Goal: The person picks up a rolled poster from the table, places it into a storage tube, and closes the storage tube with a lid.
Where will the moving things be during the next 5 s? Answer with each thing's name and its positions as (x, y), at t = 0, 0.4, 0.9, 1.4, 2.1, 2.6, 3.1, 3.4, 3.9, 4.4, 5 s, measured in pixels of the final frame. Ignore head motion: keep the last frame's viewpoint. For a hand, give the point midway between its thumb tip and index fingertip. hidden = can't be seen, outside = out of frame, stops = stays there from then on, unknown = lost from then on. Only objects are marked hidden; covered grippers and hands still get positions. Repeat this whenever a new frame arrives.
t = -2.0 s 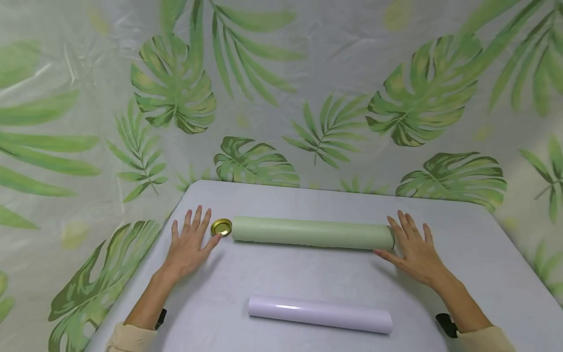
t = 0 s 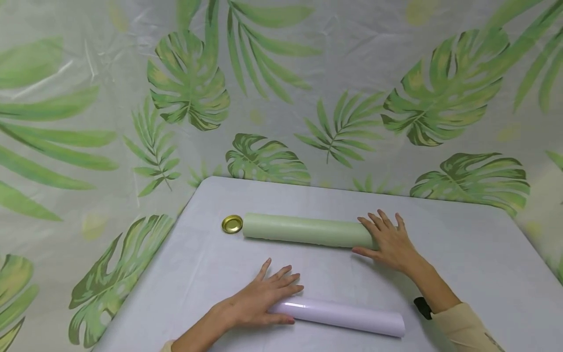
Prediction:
light green storage tube: (321, 232) (321, 232) (322, 232) (322, 231) (358, 219) (390, 223) (403, 225) (406, 226) (397, 233) (387, 238) (387, 237)
rolled pale lilac poster: (333, 314) (333, 314) (332, 310) (318, 294) (261, 244) (229, 227) (213, 221) (212, 220) (220, 222) (228, 227) (235, 230)
left hand: (303, 301) (302, 304) (300, 299) (287, 289) (238, 251) (207, 237) (194, 230) (192, 228) (199, 227) (206, 231) (211, 232)
right hand: (360, 232) (359, 233) (360, 234) (360, 234) (400, 227) (437, 235) (452, 239) (457, 242) (447, 246) (434, 247) (433, 245)

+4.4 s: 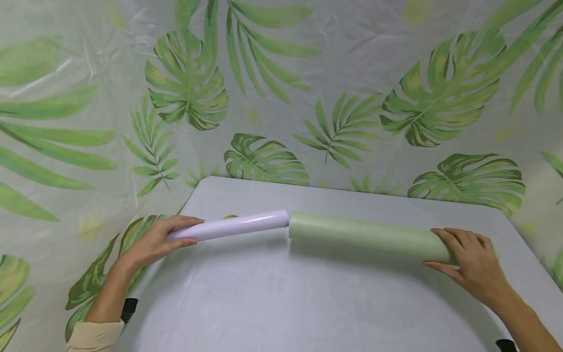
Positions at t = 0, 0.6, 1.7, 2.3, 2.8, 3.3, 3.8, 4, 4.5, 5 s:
light green storage tube: (385, 238) (385, 237) (359, 243) (346, 242) (335, 241) (335, 242) (339, 242) (339, 241) (340, 242) (347, 237)
rolled pale lilac poster: (227, 227) (233, 230) (240, 238) (235, 237) (228, 236) (228, 236) (228, 239) (229, 240) (230, 237) (231, 228)
left hand: (205, 231) (209, 232) (223, 235) (233, 233) (238, 232) (239, 234) (242, 236) (242, 236) (238, 228) (212, 212)
right hand: (431, 247) (431, 245) (408, 247) (394, 244) (383, 243) (382, 244) (384, 245) (384, 246) (386, 246) (392, 242)

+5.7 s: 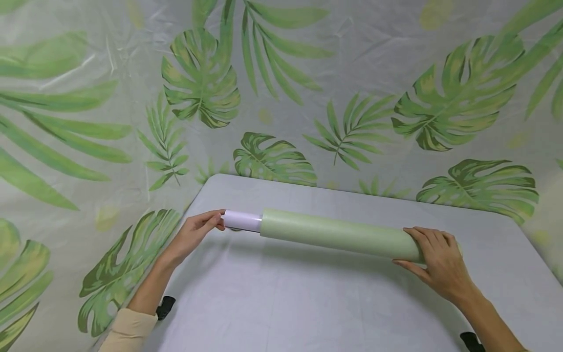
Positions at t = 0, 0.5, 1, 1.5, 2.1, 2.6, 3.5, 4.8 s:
light green storage tube: (356, 238) (355, 238) (352, 239) (348, 238) (342, 238) (338, 238) (337, 238) (348, 238)
left hand: (228, 214) (234, 215) (236, 216) (240, 216) (245, 216) (251, 216) (247, 217) (242, 221)
right hand: (403, 245) (401, 245) (399, 246) (394, 246) (389, 246) (384, 246) (385, 246) (393, 247)

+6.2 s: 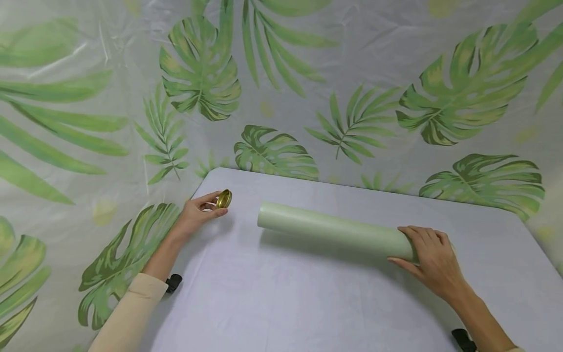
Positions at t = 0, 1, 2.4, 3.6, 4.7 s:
light green storage tube: (351, 234) (345, 232) (340, 230) (336, 231) (341, 236)
round gold metal lid: (223, 199) (233, 202) (243, 202) (246, 211) (250, 218)
left hand: (229, 200) (240, 201) (250, 199) (253, 203) (258, 213)
right hand: (396, 243) (391, 242) (386, 242) (383, 242) (381, 246)

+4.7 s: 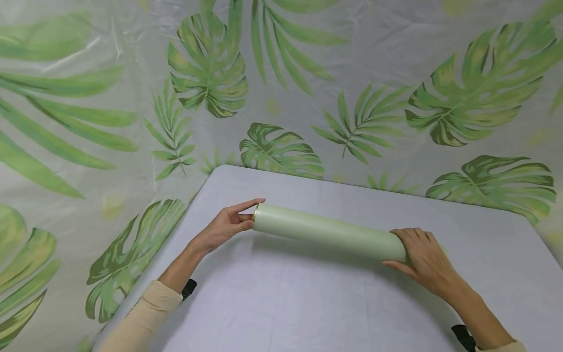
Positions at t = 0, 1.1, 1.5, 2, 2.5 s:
right hand: (388, 247) (389, 246) (390, 247) (381, 245) (374, 239)

